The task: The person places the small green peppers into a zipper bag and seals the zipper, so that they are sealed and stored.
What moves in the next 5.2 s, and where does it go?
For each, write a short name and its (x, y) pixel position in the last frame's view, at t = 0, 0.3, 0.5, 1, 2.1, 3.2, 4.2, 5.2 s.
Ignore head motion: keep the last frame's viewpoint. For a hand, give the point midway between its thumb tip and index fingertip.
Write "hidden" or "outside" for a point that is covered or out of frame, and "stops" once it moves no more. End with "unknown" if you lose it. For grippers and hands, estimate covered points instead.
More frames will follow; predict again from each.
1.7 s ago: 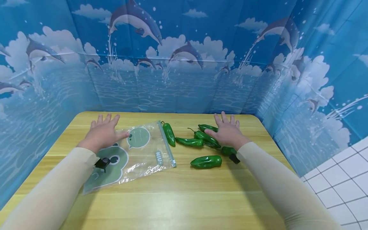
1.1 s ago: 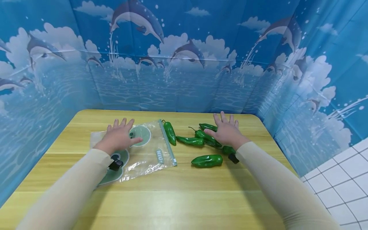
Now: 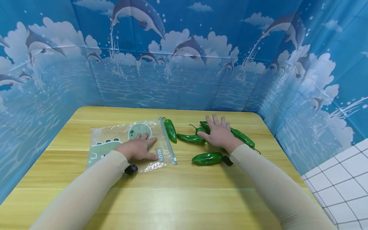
left hand: (164, 147) (161, 149) (160, 151) (160, 155) (159, 155) (158, 162) (165, 162) (169, 160)
right hand: (208, 124) (199, 128) (196, 130) unknown

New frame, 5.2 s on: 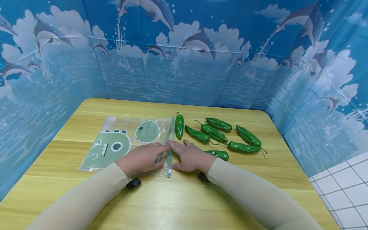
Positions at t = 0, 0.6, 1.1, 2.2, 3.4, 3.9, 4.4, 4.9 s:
clear zipper bag with green dinosaur print: (131, 144) (130, 144) (131, 142) (133, 138) stops
left hand: (174, 156) (173, 155) (173, 154) (169, 150) (166, 144) (162, 140) stops

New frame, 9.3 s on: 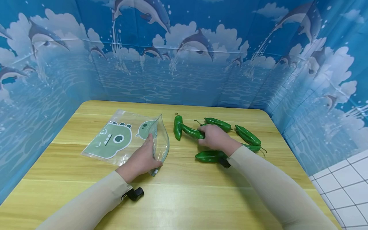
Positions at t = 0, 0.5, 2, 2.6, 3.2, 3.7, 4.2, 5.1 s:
slender curved green pepper: (193, 133) (176, 140) (162, 155) (160, 156) (159, 156) (159, 156) (158, 155) (156, 156)
right hand: (203, 135) (189, 143) (174, 154) (174, 154) (175, 152) (174, 153) (175, 153) (171, 155)

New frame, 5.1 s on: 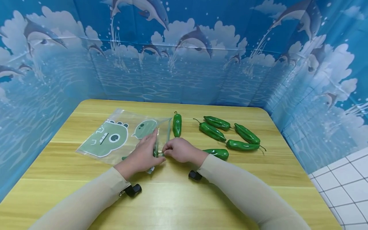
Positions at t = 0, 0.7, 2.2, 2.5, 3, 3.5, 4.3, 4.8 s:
slender curved green pepper: (154, 153) (151, 152) (156, 151) (156, 151) (140, 154) (137, 155) stops
right hand: (169, 153) (168, 152) (179, 146) (173, 148) (170, 148) (172, 144) (216, 152) (214, 151)

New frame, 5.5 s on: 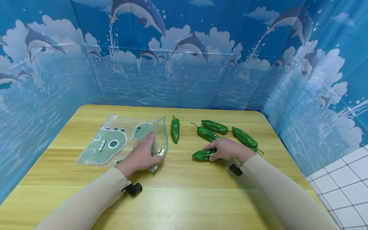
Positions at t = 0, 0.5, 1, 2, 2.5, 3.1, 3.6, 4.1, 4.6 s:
plump green pepper: (207, 155) (207, 155) (206, 156) (184, 140) (176, 140) (169, 140) (164, 143) (161, 143) (159, 143)
right hand: (212, 154) (211, 155) (210, 154) (190, 139) (182, 139) (176, 140) (172, 142) stops

